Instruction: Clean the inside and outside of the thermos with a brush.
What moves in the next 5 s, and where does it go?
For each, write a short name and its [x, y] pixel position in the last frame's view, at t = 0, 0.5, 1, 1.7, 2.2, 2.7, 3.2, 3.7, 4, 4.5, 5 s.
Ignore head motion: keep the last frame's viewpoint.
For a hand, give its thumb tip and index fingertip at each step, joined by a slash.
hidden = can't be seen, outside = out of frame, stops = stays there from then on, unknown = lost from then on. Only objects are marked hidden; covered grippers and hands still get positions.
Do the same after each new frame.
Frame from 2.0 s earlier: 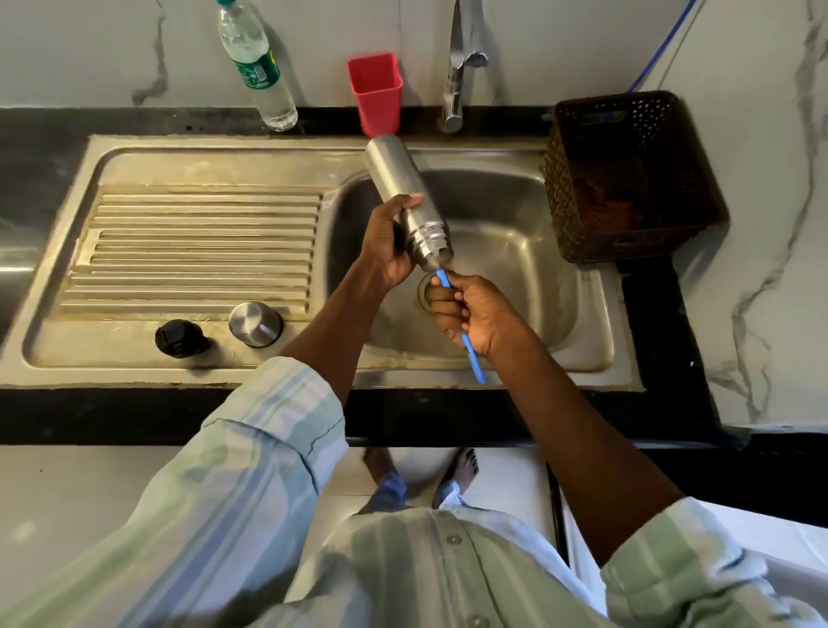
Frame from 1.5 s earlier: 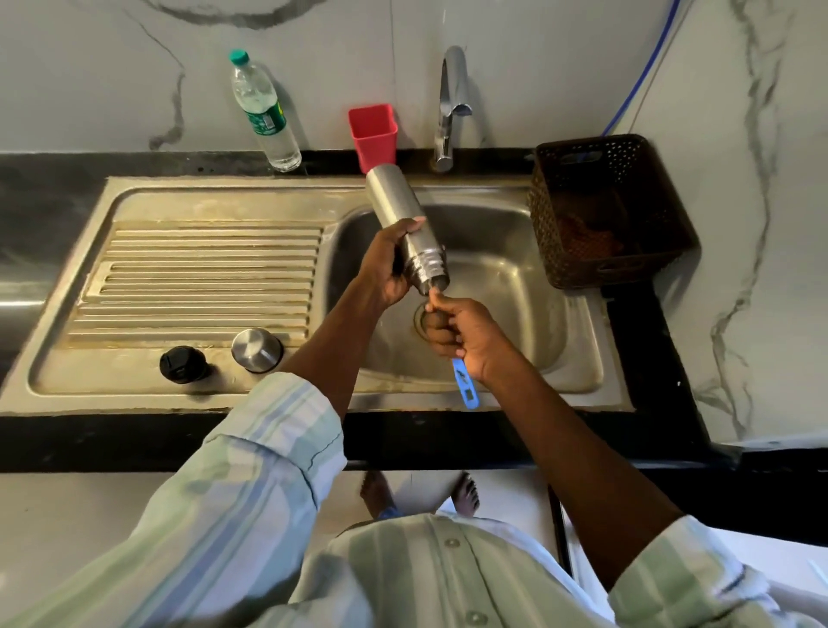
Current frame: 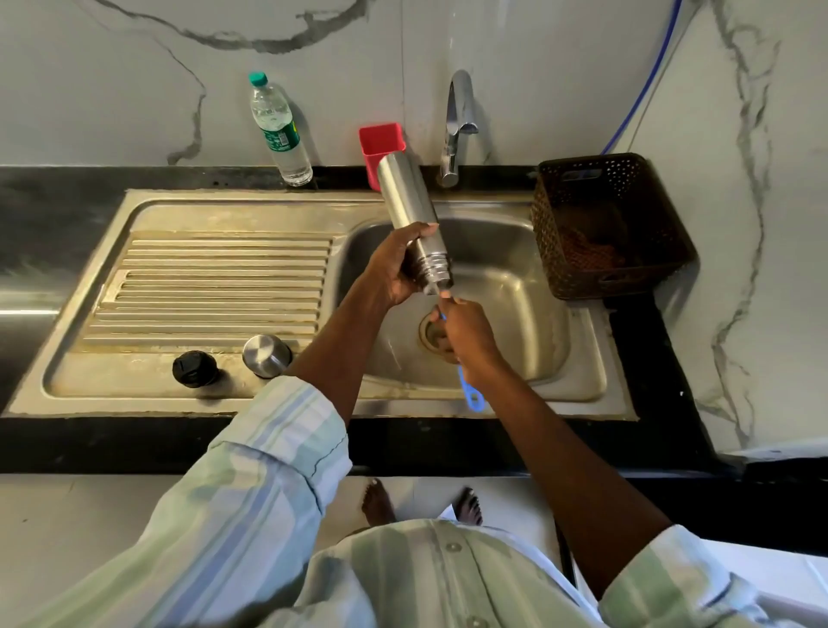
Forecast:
blue and white bottle brush: [442, 306] [451, 295] [452, 294] [438, 299] [449, 289] [455, 283] [451, 288] [442, 293] [450, 278] [450, 285] [448, 286]
left hand: [440, 229]/[433, 242] [444, 228]/[432, 245] [448, 220]/[424, 235] [431, 214]/[427, 226] [434, 215]/[425, 229] [438, 213]/[428, 228] [437, 211]/[415, 228] [439, 226]/[408, 234] [438, 211]/[418, 225] [449, 221]/[418, 231] [444, 222]/[420, 228]
right hand: [444, 298]/[428, 318] [455, 302]/[452, 318] [457, 297]/[462, 305] [440, 290]/[432, 306] [449, 290]/[437, 310] [459, 289]/[456, 302] [456, 293]/[461, 299] [447, 293]/[440, 309] [456, 285]/[459, 296] [453, 290]/[458, 294] [454, 289]/[452, 300]

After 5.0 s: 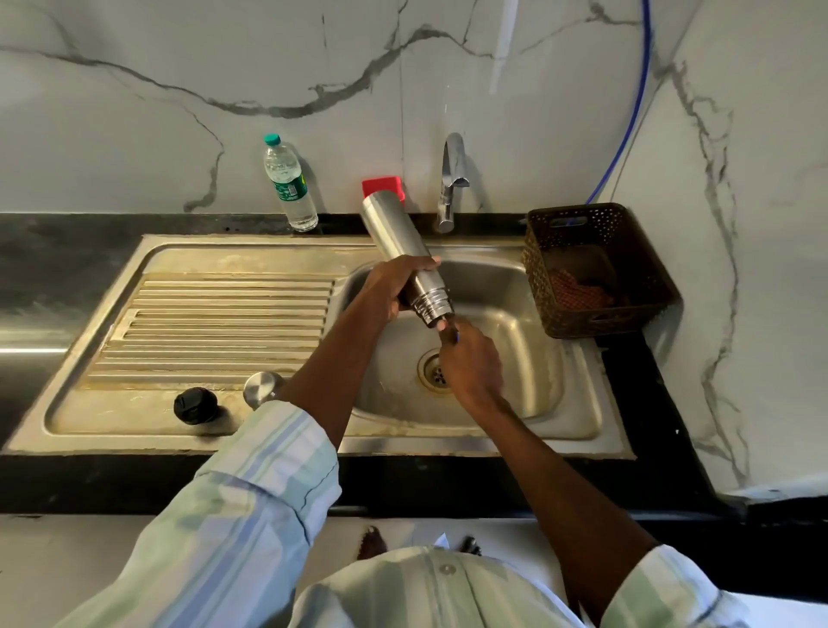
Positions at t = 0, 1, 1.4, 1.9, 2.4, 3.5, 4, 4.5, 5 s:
stainless steel thermos: [406, 256] [413, 253] [407, 267] [410, 262] [375, 261] [349, 228] [355, 221] [292, 209] [360, 262]
blue and white bottle brush: [444, 325] [440, 330] [441, 346] [438, 335] [426, 328] [420, 324] [425, 365] [448, 364] [379, 316]
left hand: [439, 265]/[418, 271] [421, 262]/[416, 273] [430, 275]/[418, 281] [417, 270]/[415, 281] [411, 258]/[388, 272] [375, 221]/[362, 241] [380, 216]/[362, 231] [310, 191]/[309, 212] [340, 263]/[373, 277]
right hand: [449, 328]/[447, 338] [439, 322]/[428, 331] [437, 334]/[425, 345] [437, 328]/[422, 339] [435, 338]/[431, 343] [400, 319]/[409, 320] [389, 300]/[391, 305] [415, 301]/[416, 313] [383, 315]/[374, 277]

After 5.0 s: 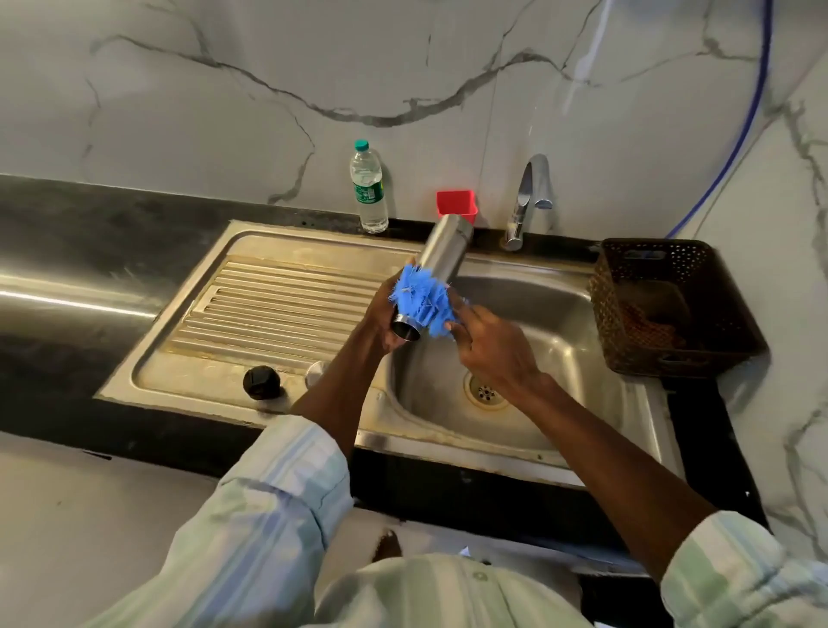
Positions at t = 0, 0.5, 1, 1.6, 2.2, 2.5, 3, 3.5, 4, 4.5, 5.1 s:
stainless steel thermos: [433, 269] [451, 305] [457, 304] [479, 288] [482, 292] [484, 297] [486, 293] [458, 305] [439, 326] [443, 344] [438, 342]
blue and white bottle brush: [446, 324] [505, 292] [484, 314] [480, 319] [536, 362] [550, 366] [505, 374] [533, 358] [506, 363] [513, 366] [494, 319]
left hand: [414, 268]/[443, 285] [445, 287]/[453, 295] [447, 320]/[458, 310] [462, 331]/[456, 291] [466, 328]/[445, 290] [465, 324]/[459, 281] [452, 312]/[435, 286] [446, 305]/[424, 280] [432, 283]/[426, 278] [465, 303]/[463, 307] [442, 290]/[455, 315]
right hand: [451, 324]/[447, 286] [506, 288]/[508, 274] [487, 318]/[488, 304] [482, 324]/[487, 305] [515, 303]/[515, 306] [530, 301]/[533, 299] [482, 320]/[483, 314] [513, 323]/[513, 333] [472, 305]/[469, 314] [488, 286]/[484, 291] [483, 311]/[483, 308]

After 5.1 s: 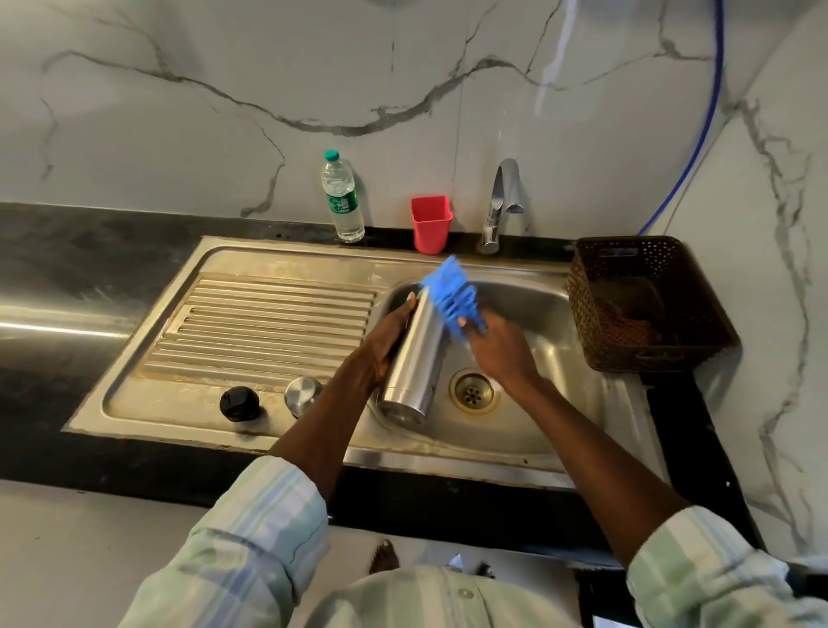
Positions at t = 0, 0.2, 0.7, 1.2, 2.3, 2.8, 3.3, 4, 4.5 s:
stainless steel thermos: [418, 352] [418, 350] [417, 341] [422, 327] [426, 326] [416, 321] [415, 321] [439, 331] [426, 321]
blue and white bottle brush: [472, 326] [494, 361] [444, 356] [449, 347] [462, 320] [447, 354] [442, 366] [497, 342] [493, 365]
left hand: [418, 300]/[433, 323] [427, 298]/[436, 322] [424, 313]/[431, 331] [408, 312]/[416, 325] [415, 308]/[442, 320] [405, 300]/[429, 320] [405, 305]/[427, 331] [420, 294]/[443, 318] [419, 289]/[431, 299]
right hand: [460, 319]/[460, 315] [459, 318]/[458, 312] [439, 357]/[434, 333] [447, 352]/[442, 326] [453, 319]/[455, 304] [444, 356]/[442, 327] [440, 370]/[434, 339] [462, 299]/[461, 292] [453, 305]/[450, 308]

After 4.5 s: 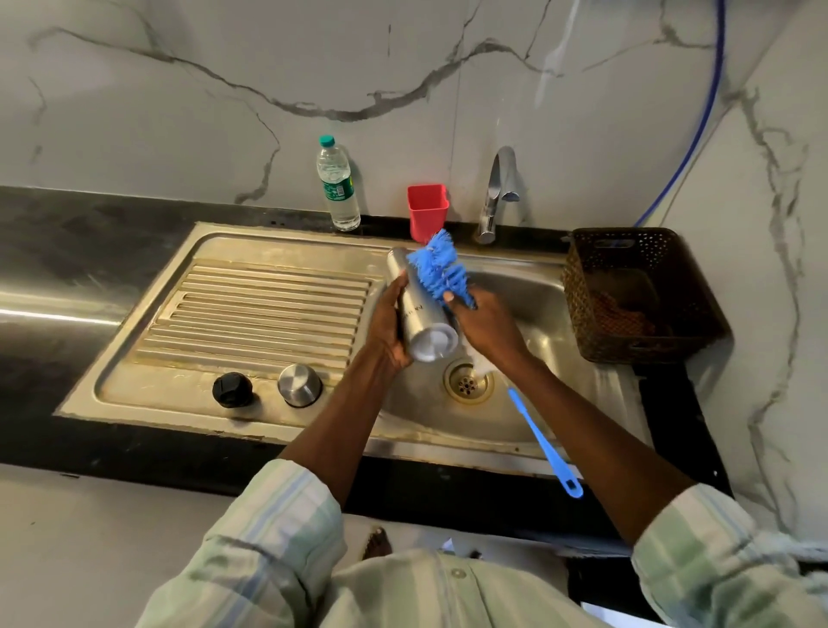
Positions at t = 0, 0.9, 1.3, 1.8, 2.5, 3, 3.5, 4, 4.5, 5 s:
stainless steel thermos: [420, 308] [409, 293] [415, 287] [419, 293] [443, 301] [447, 317] [432, 312] [420, 316] [420, 310] [436, 308]
blue and white bottle brush: [486, 354] [433, 313] [489, 341] [496, 347] [503, 341] [523, 324] [507, 341] [478, 294] [528, 332] [500, 345]
left hand: [414, 276]/[426, 286] [391, 270]/[418, 269] [397, 268]/[423, 273] [406, 268]/[428, 276] [448, 282]/[454, 288] [463, 338]/[459, 288] [456, 323]/[446, 285] [444, 340]/[434, 282] [422, 337]/[435, 283] [454, 336]/[430, 285]
right hand: [448, 293]/[445, 296] [431, 305]/[436, 279] [458, 274]/[466, 258] [468, 283]/[472, 275] [466, 279]/[461, 290] [487, 246]/[479, 261] [481, 249]/[474, 269] [474, 282]/[483, 277] [481, 283]/[484, 296] [484, 266]/[478, 283]

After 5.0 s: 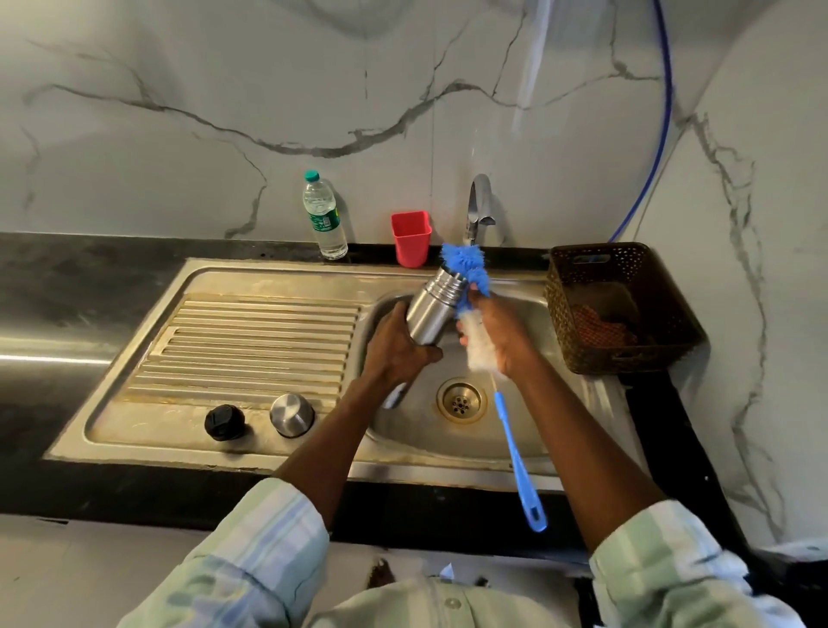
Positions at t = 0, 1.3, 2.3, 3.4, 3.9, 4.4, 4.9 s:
stainless steel thermos: [422, 330] [417, 352] [413, 387] [416, 350] [422, 332] [396, 330] [398, 325]
blue and white bottle brush: [485, 363] [485, 354] [494, 345] [499, 359] [477, 378] [445, 347] [444, 335]
left hand: [441, 356]/[415, 307] [442, 364]/[423, 327] [433, 386]/[436, 369] [427, 377]/[418, 330] [435, 305]/[429, 309] [377, 303]/[396, 307] [377, 305]/[394, 308]
right hand: [465, 287]/[460, 304] [465, 292]/[454, 309] [451, 294]/[434, 310] [463, 291]/[460, 308] [451, 306]/[444, 325] [439, 338]/[437, 323] [443, 325]/[443, 301]

